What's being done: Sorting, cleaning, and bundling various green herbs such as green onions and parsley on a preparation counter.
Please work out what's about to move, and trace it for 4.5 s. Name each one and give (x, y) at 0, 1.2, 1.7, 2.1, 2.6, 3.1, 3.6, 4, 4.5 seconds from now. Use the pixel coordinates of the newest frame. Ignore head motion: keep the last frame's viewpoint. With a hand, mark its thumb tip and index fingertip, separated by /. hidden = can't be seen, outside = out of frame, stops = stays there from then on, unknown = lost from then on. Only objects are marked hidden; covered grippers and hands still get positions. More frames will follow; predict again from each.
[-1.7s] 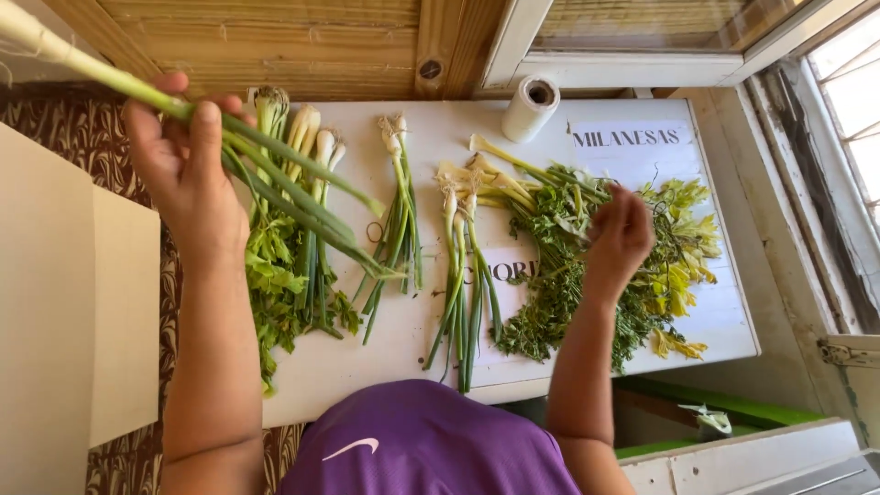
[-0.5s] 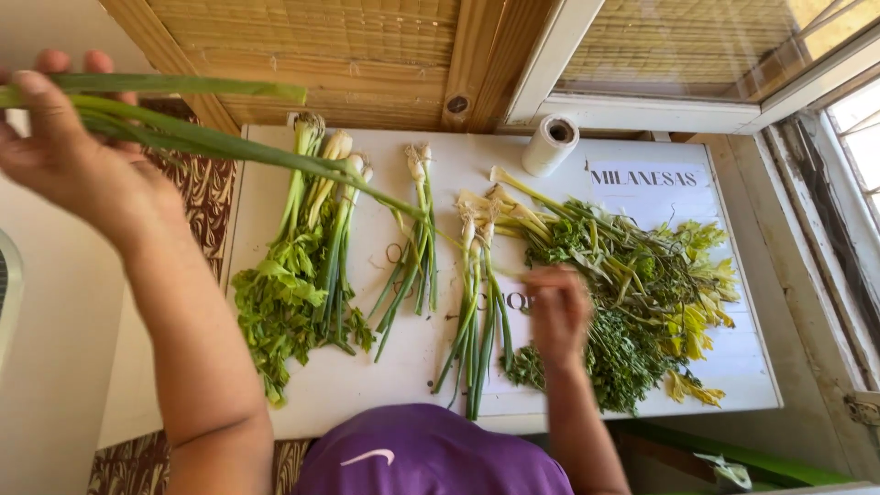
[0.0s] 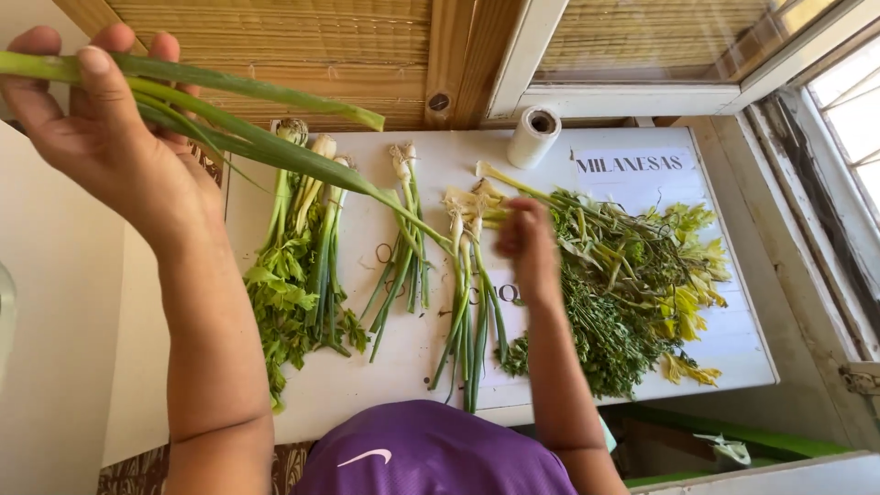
single green onion: (124, 85) (221, 113) (207, 101) (82, 121) (393, 218) (405, 223) (409, 227) (413, 234) (414, 220)
bunch of green onions: (410, 234) (410, 234) (410, 234) (410, 234) (410, 234) (409, 236) (458, 237) stops
left hand: (90, 72)/(56, 55) (146, 87)/(165, 85) (162, 94)/(139, 80) (13, 94)/outside (416, 205)/(400, 203) (423, 220)/(407, 207) (468, 267)/(457, 232) (435, 255)/(439, 246) (448, 233)/(447, 224)
right hand: (525, 220)/(512, 210) (606, 222)/(612, 221) (416, 228)/(396, 227) (527, 241)/(496, 244) (600, 223)/(623, 205) (561, 229)/(559, 216) (448, 220)/(447, 220) (445, 225)/(434, 218) (462, 226)/(442, 216)

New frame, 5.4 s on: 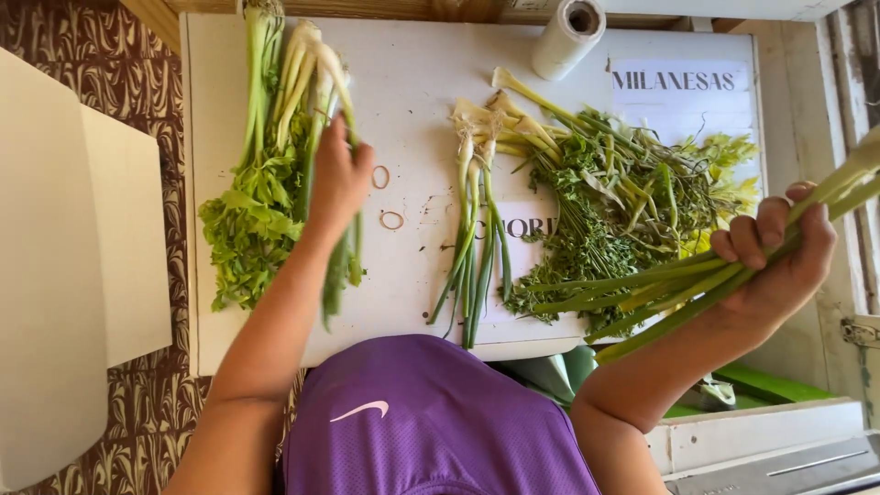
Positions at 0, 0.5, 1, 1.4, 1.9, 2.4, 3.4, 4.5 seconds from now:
single green onion: (349, 158) (326, 139) (316, 143) stops
bunch of green onions: (763, 254) (702, 220) (693, 227) (659, 216) (489, 195) (478, 198) (406, 306) (446, 178)
rubber band: (380, 176) (380, 176) (382, 171) (384, 168) (449, 212) (431, 209) hidden (435, 145)
left hand: (365, 145)/(348, 113) (335, 127)/(311, 91) (396, 188)/(395, 177) (389, 179)/(382, 176) (438, 214)/(442, 210) (393, 209)/(396, 214) (366, 299)/(386, 276) (412, 158)/(405, 150)
right hand: (818, 213)/(791, 212) (740, 184)/(708, 186) (731, 193)/(706, 191) (668, 188)/(652, 179) (447, 202)/(461, 183) (439, 203)/(448, 185) (383, 316)/(391, 301) (441, 158)/(427, 158)

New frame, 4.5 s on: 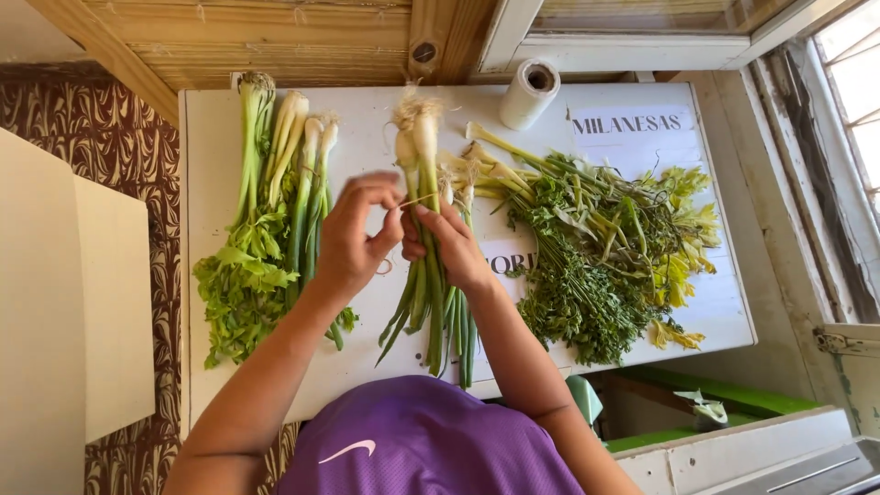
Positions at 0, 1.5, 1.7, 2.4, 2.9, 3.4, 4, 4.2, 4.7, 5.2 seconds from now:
bunch of green onions: (428, 227) (410, 212) (394, 204) (413, 226) stops
bunch of green onions: (463, 296) (463, 296) (463, 296) (466, 252) (461, 253) (427, 283) (436, 282) (486, 269) (457, 283) (448, 262)
rubber band: hidden hidden hidden (381, 269) (368, 227) hidden hidden hidden hidden hidden
left hand: (397, 212)/(390, 206) (397, 167)/(402, 158) (392, 152)/(395, 150) (381, 269)/(377, 265) (374, 232)/(371, 226) (403, 233)/(401, 228) (434, 195)/(424, 169) (368, 221)/(372, 208) (428, 233)/(410, 171) (415, 276)/(420, 232)
right hand: (422, 209)/(410, 210) (408, 188)/(387, 184) (428, 177)/(405, 176) (448, 241)/(471, 221) (448, 228)/(451, 206) (404, 243)/(410, 233) (439, 202)/(432, 196) (481, 199)/(475, 201) (433, 247)/(439, 225) (419, 274)/(423, 251)

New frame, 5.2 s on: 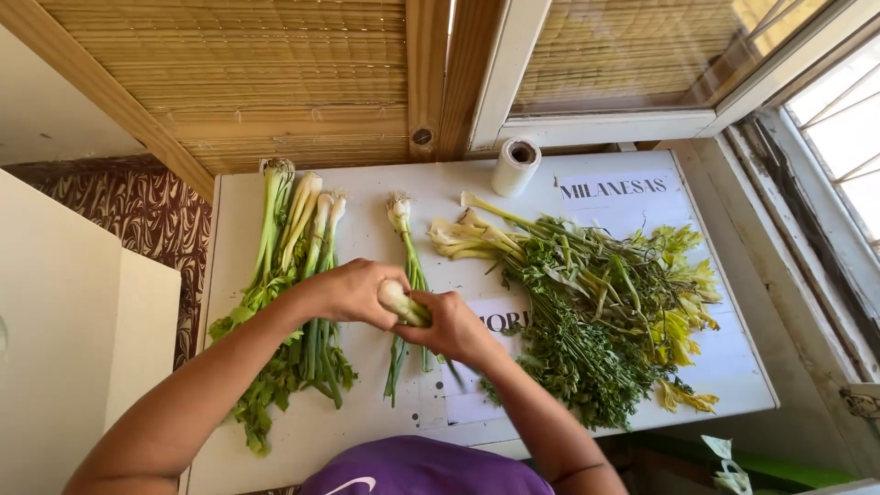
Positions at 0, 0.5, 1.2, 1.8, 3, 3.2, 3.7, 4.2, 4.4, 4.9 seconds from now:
bunch of green onions: (417, 313) (435, 305) (462, 298) (435, 295) (385, 288) (371, 297) stops
bunch of thick green onions: (320, 275) (320, 275) (320, 275) (320, 275) (317, 283) (315, 281) (329, 299) (314, 345) (302, 375) (241, 461)
left hand: (395, 329)/(404, 289) (408, 296)/(406, 278) (383, 307)/(377, 317) (425, 270)/(414, 217) (338, 271)/(306, 258) (334, 267)/(309, 256) (337, 309)/(314, 290) (289, 340)/(284, 333) (248, 356)/(246, 350) (147, 374)/(135, 376)
right hand: (402, 328)/(407, 307) (446, 278)/(427, 296) (488, 250)/(453, 262) (443, 265)/(440, 238) (371, 253)/(373, 225) (353, 256)/(350, 237) (326, 263)/(314, 269) (295, 351)/(298, 309) (268, 382)/(286, 335) (196, 468)/(221, 436)

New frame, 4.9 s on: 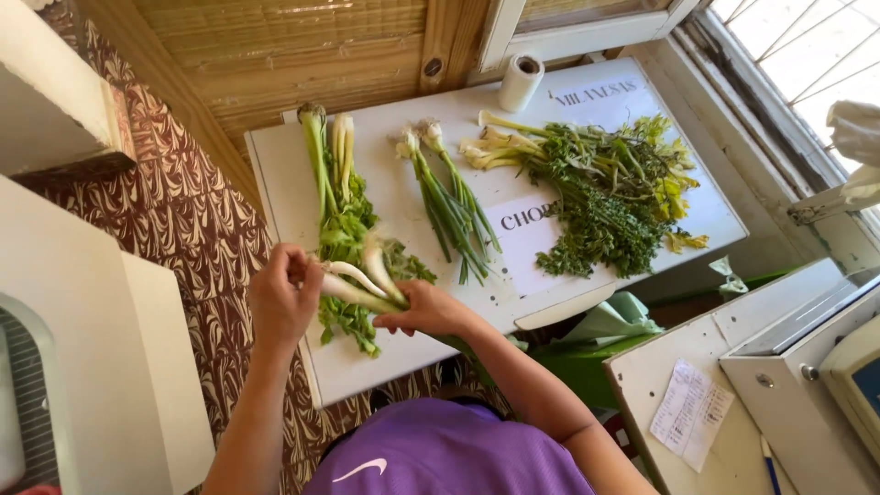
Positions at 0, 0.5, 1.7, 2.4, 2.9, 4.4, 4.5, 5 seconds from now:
bunch of green onions: (461, 190) (461, 190) (461, 190) (461, 190) (461, 190) (429, 146) stops
bunch of green onions: (437, 203) (437, 203) (437, 203) (437, 203) (437, 203) (418, 163) (419, 155) (429, 136)
bunch of thick green onions: (413, 309) (391, 330) (464, 280) (488, 264) (476, 269) (410, 177) (407, 169) (393, 158)
left hand: (312, 261)/(302, 265) (310, 276)/(326, 263) (461, 277)/(457, 205) (368, 279)/(373, 290) (460, 257)/(448, 216) (411, 188)/(396, 167) (402, 182)/(390, 160) (496, 158)/(504, 148)
right hand: (380, 321)/(382, 303) (355, 326)/(368, 320) (441, 295)/(453, 294) (463, 253)/(462, 253) (443, 289)/(445, 278) (428, 175)/(435, 154) (426, 176)/(433, 147) (566, 181)/(562, 172)

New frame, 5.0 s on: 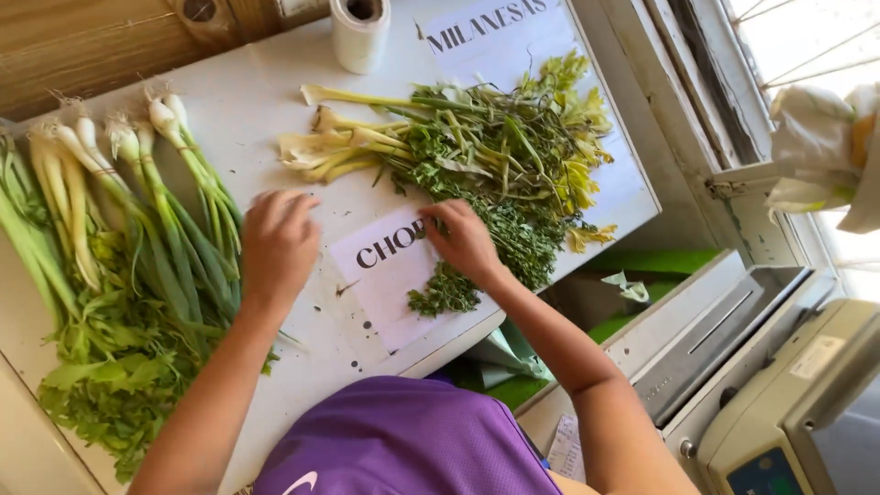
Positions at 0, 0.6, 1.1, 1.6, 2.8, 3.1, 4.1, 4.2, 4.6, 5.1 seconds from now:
bunch of parsley: (488, 241) (476, 227) (401, 236) (303, 241) (237, 324) (173, 375) (163, 404) (188, 380) (268, 286) (323, 282)
pile of wilted leaves and trimmings: (509, 144) (509, 144) (509, 144) (509, 144) (509, 144) (509, 144) (503, 149) (504, 155) (496, 161) (496, 161)
left hand: (304, 219)/(312, 204) (382, 133)/(369, 99) (402, 237)/(395, 217) (295, 235)/(308, 197) (245, 325)/(276, 266) (147, 409)/(187, 340) (100, 416)/(112, 369) (119, 378)/(130, 357) (212, 234)/(214, 235) (283, 221)/(288, 220)
right hand: (420, 227)/(415, 213) (432, 210)/(457, 170) (409, 253)/(417, 224) (376, 219)/(362, 182) (479, 164)/(482, 141) (328, 268)/(308, 235) (524, 142)/(525, 128) (510, 143)/(503, 128) (337, 281)/(325, 262) (398, 235)/(389, 235)

